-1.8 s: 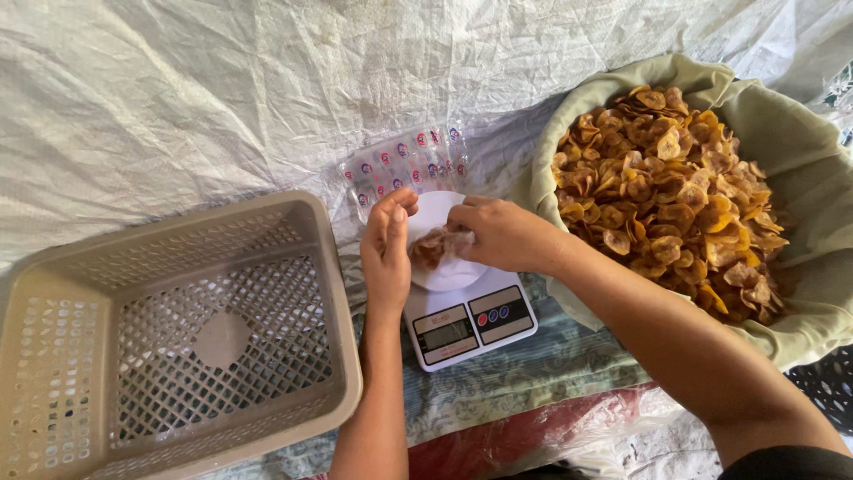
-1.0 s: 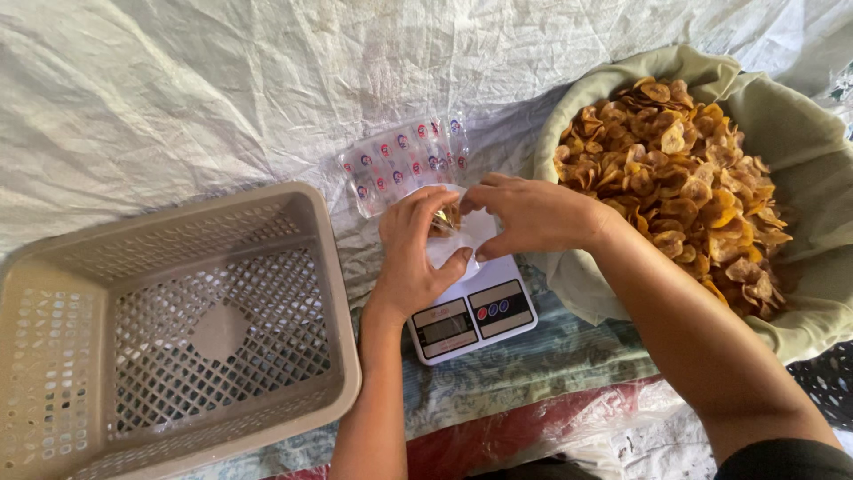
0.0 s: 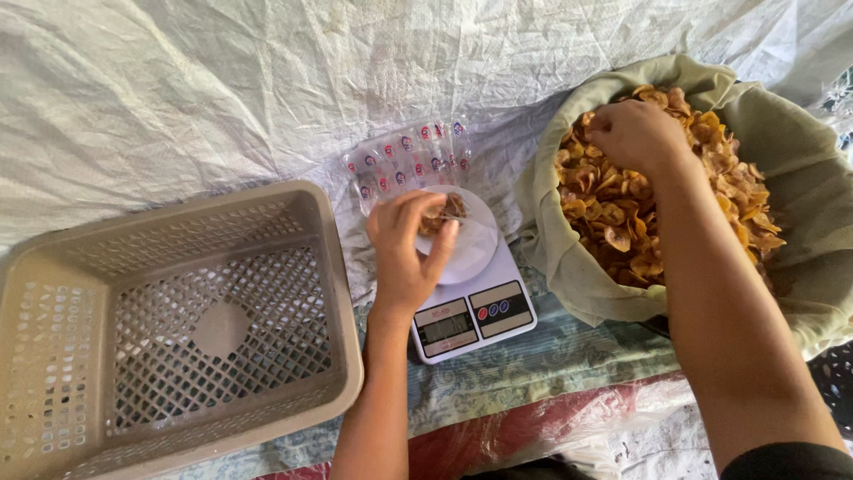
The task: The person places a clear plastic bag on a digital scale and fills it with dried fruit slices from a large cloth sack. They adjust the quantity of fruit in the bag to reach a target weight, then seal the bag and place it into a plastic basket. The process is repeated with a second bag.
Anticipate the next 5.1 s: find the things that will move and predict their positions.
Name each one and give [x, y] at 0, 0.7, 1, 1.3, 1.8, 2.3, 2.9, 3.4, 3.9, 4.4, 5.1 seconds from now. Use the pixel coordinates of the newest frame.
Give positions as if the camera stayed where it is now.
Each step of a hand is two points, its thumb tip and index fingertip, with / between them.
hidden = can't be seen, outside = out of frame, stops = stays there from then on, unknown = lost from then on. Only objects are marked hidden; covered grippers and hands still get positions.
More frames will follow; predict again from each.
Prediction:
dried fruit slice: hidden [570, 139] [539, 176] [468, 245] [455, 236] [443, 228] [443, 228] hidden hidden hidden hidden
left hand: [457, 224]/[442, 197] [468, 248]/[459, 217] [456, 226]/[451, 219] [457, 224]/[452, 217] [460, 225]/[455, 220] [436, 212]/[437, 203] [418, 206]/[425, 201] [422, 204]/[426, 199] [410, 205]/[415, 196] [417, 207]/[423, 201] [418, 208]/[423, 202]
right hand: [590, 137]/[596, 132] [587, 138]/[597, 129] [562, 175]/[573, 174] [485, 258]/[494, 244] [457, 236]/[459, 229] [582, 183]/[581, 175] [597, 204]/[592, 180] [588, 190]/[589, 188] [482, 260]/[473, 248] [466, 249]/[463, 241] [613, 184]/[611, 161]

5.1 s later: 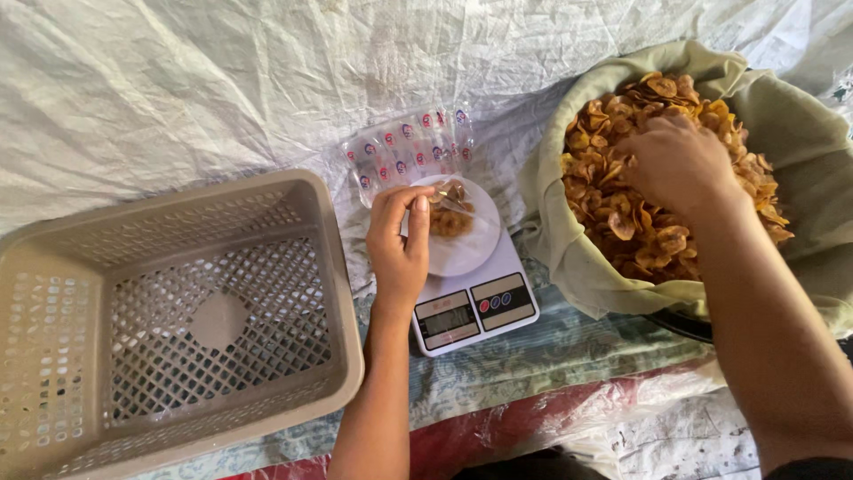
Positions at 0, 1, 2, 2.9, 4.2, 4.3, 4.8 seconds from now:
left hand: [421, 201]/[426, 194] [415, 199]/[420, 190] [404, 198]/[398, 180] [406, 198]/[401, 180] [406, 199]/[405, 187] stops
right hand: [619, 175]/[617, 152] [487, 253]/[484, 245] [597, 158]/[594, 141] [602, 175]/[602, 151] [605, 153]/[608, 145] [601, 157]/[603, 146] [574, 157]/[579, 141]

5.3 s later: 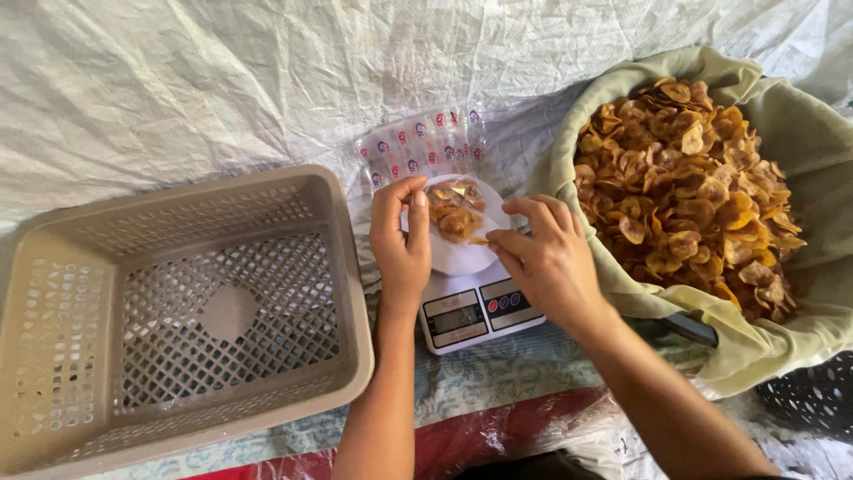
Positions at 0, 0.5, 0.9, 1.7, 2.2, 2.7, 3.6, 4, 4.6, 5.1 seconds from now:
dried fruit slice: [477, 241] [453, 224] [451, 224] [451, 224] [451, 224] [451, 224] [451, 224] [451, 224] [451, 224] hidden
right hand: [495, 248]/[494, 238] [473, 257]/[463, 250] [580, 204]/[559, 200] [606, 140]/[610, 130] [583, 173]/[584, 152] [598, 156]/[605, 142] [618, 162]/[627, 137] [632, 139]/[630, 130] [505, 235]/[507, 225] [481, 232]/[484, 231]

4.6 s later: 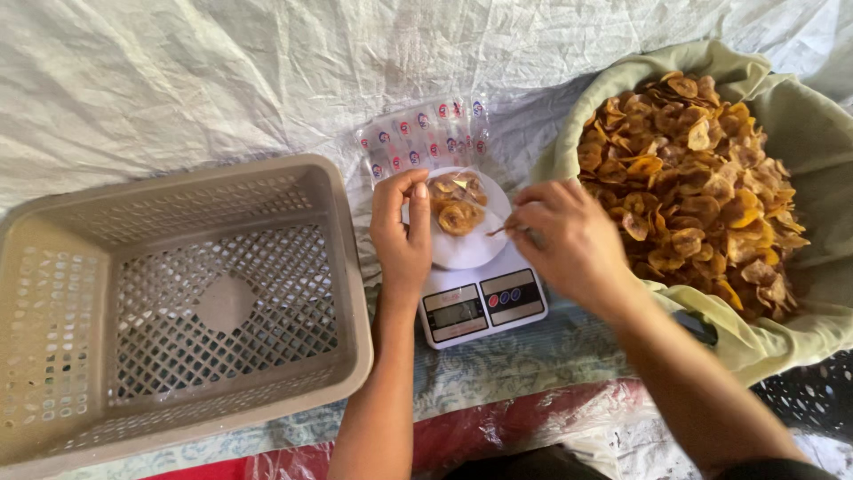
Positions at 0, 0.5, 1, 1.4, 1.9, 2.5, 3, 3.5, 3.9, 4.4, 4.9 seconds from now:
clear plastic bag of dried fruit slices: [457, 207] [460, 207] [460, 206] [460, 206] [464, 205] [460, 185] [455, 189] [455, 199] [459, 193] [459, 203] [454, 194]
left hand: [419, 189]/[423, 177] [420, 188]/[424, 177] [421, 188]/[422, 176] [424, 191]/[424, 175] [431, 192]/[428, 175] [415, 195]/[415, 155] [440, 196]/[410, 158] [442, 196]/[440, 179] [435, 193]/[423, 171] [437, 190]/[421, 164] [410, 185]/[394, 162]
right hand: [512, 230]/[514, 220] [486, 226]/[490, 226] [561, 210]/[565, 208] [538, 242]/[533, 228] [508, 232]/[492, 214] [484, 160]/[478, 146] [482, 169]/[473, 164] [490, 210]/[483, 190] [504, 193]/[506, 119] [501, 205]/[499, 145] [513, 200]/[502, 142]

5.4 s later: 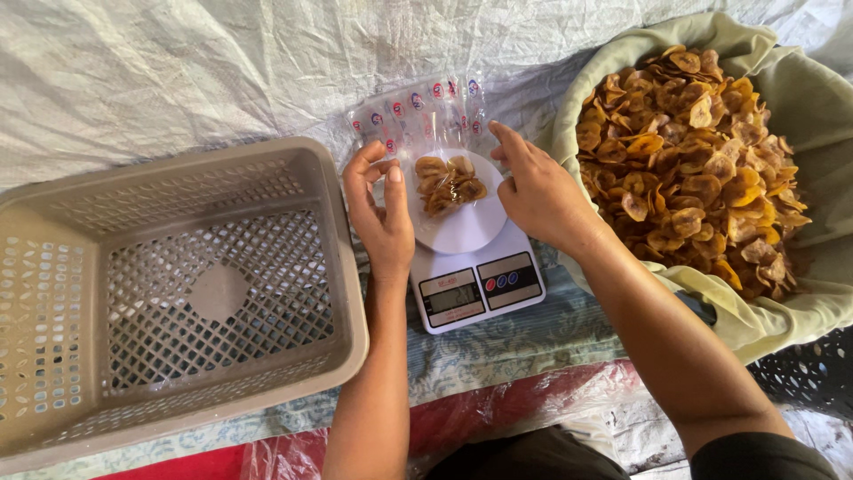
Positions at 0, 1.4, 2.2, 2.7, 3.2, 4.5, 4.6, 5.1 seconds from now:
left hand: [395, 172]/[379, 149] [395, 172]/[388, 158] [397, 171]/[393, 159] [396, 171]/[392, 159] [395, 173]/[389, 158] [386, 170]/[371, 150] [389, 171]/[374, 151] [395, 172]/[382, 152]
right hand: [510, 185]/[496, 124] [592, 131]/[605, 123] [621, 103]/[626, 95] [623, 117]/[629, 107] [463, 69]/[469, 62] [473, 80]/[482, 61] [508, 69]/[522, 56] [537, 98]/[511, 68]

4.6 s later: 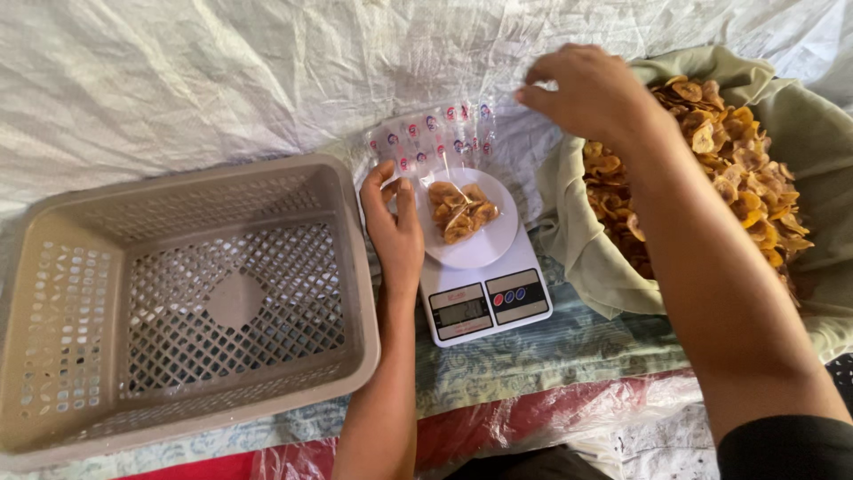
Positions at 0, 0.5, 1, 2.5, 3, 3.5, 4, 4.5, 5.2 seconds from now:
clear plastic bag of dried fruit slices: [458, 203] [458, 203] [448, 203] [467, 203] [452, 195] [445, 217] [430, 221] [308, 201] [294, 208]
left hand: [405, 186]/[391, 167] [410, 187]/[398, 168] [406, 183]/[396, 164] [429, 199]/[445, 193] [467, 236]/[428, 176] [441, 229]/[434, 199] [393, 208]/[416, 206] [262, 178]/[268, 167] [251, 179]/[245, 177]
right hand: [519, 95]/[532, 83] [546, 122]/[521, 94] [459, 163]/[458, 156] [491, 222]/[488, 183] [499, 193]/[491, 150] [485, 183]/[480, 183] [468, 170]/[460, 160] [340, 186]/[336, 171] [321, 184]/[316, 167]

